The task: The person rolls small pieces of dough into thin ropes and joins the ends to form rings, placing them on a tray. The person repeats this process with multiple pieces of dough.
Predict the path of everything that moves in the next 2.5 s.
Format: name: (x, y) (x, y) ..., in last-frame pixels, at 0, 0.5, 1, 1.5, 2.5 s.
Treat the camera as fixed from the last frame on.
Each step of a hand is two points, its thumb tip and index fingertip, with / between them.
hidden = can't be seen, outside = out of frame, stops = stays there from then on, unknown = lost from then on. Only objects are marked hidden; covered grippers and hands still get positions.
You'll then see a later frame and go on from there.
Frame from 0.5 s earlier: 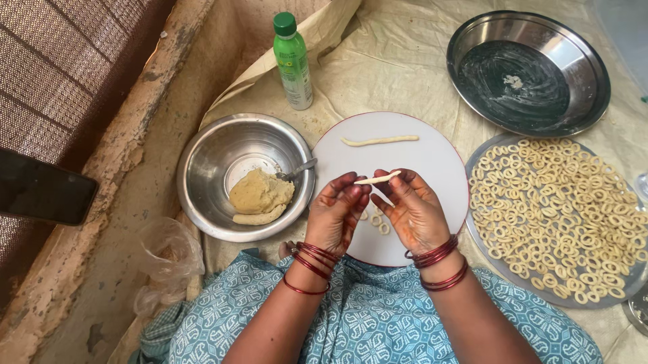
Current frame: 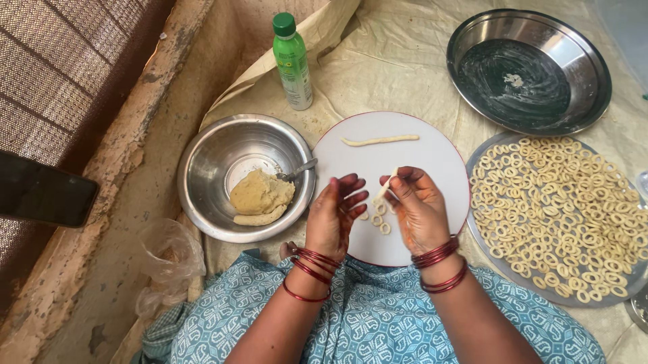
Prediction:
short thin dough rope: (386, 186) (351, 218) (349, 212) (361, 202) (383, 184)
left hand: (331, 179)/(354, 177) (289, 183)/(361, 155) (296, 183)/(364, 162) (293, 182)/(355, 160) (355, 191)/(361, 180)
right hand: (396, 181)/(398, 173) (382, 218)/(366, 174) (342, 263)/(348, 191) (322, 284)/(334, 210) (402, 188)/(398, 181)

